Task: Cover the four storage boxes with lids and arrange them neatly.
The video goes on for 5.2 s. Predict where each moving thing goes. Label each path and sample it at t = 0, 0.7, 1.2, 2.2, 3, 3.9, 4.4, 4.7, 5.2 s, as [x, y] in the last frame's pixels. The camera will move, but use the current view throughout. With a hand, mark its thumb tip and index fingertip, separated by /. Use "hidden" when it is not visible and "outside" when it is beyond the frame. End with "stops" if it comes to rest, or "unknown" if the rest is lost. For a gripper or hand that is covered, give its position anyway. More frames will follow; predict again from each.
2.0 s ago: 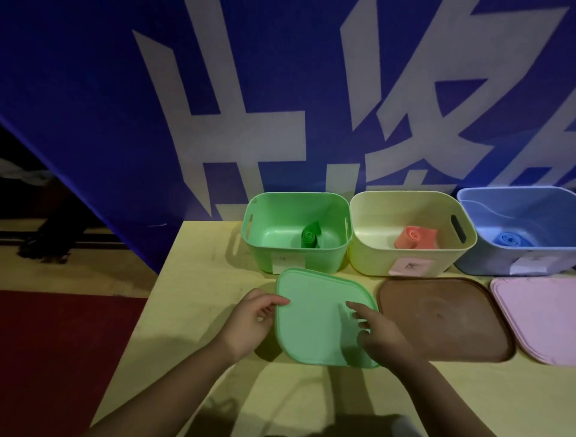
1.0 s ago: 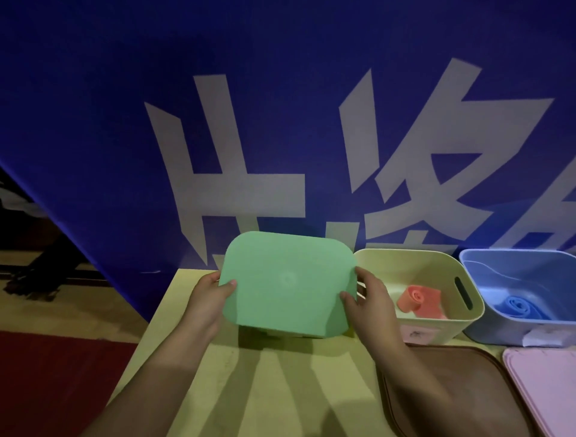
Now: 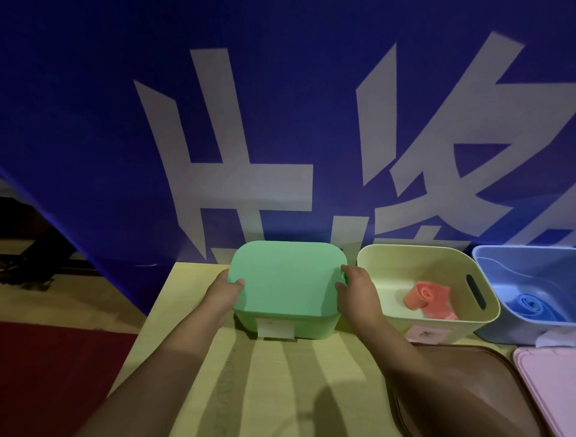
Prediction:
brown lid: [470, 396] [470, 396] [470, 396] [499, 412] [483, 361] [420, 278] [412, 283] [406, 282] [412, 282]
left hand: [241, 277]/[239, 270] [242, 281]/[219, 269] [377, 423]/[381, 407] outside/[479, 423] [437, 319]/[427, 322] [408, 311]/[387, 280] [390, 322]/[389, 285] [396, 329]/[384, 287] [401, 318]/[388, 294]
right hand: [341, 280]/[343, 262] [344, 292]/[338, 267] outside/[516, 427] outside/[511, 414] outside [497, 282]/[485, 275] [496, 298]/[478, 275] [485, 306]/[471, 280] [490, 312]/[482, 296]

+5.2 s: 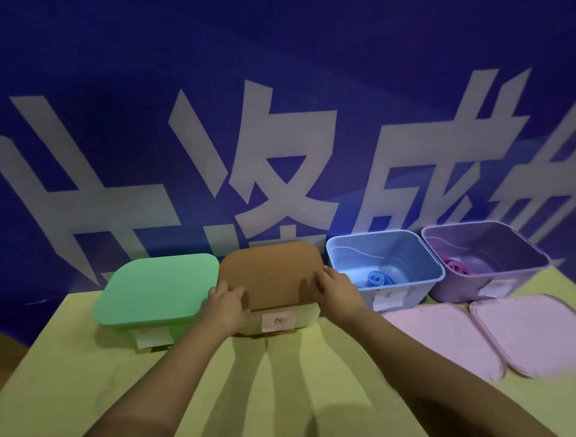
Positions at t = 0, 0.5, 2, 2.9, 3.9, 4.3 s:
pink lid: [445, 341] [445, 341] [403, 327] [377, 258] [368, 263] [370, 259]
left hand: [251, 305]/[246, 287] [317, 345]/[313, 331] [381, 290]/[379, 295] [364, 288]/[349, 268] [368, 299]/[352, 277] [360, 286]/[354, 276]
right hand: [318, 287]/[315, 276] [399, 329]/[404, 310] [478, 326]/[481, 293] [427, 258]/[428, 253] [430, 272]/[423, 260] [470, 293]/[460, 271]

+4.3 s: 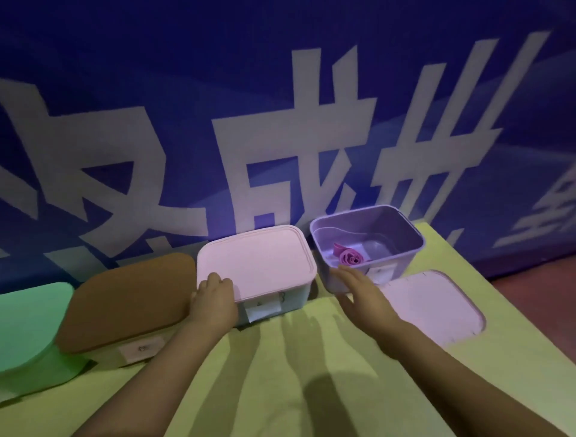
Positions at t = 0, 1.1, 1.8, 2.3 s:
pink lid: [430, 309] [419, 323] [390, 264] [364, 238]
left hand: [232, 298]/[229, 287] [387, 358]/[381, 327] [345, 248]/[346, 252] [357, 271]/[333, 251]
right hand: [338, 293]/[332, 270] [478, 294]/[482, 278] [456, 254]/[453, 232] [410, 222]/[408, 215]

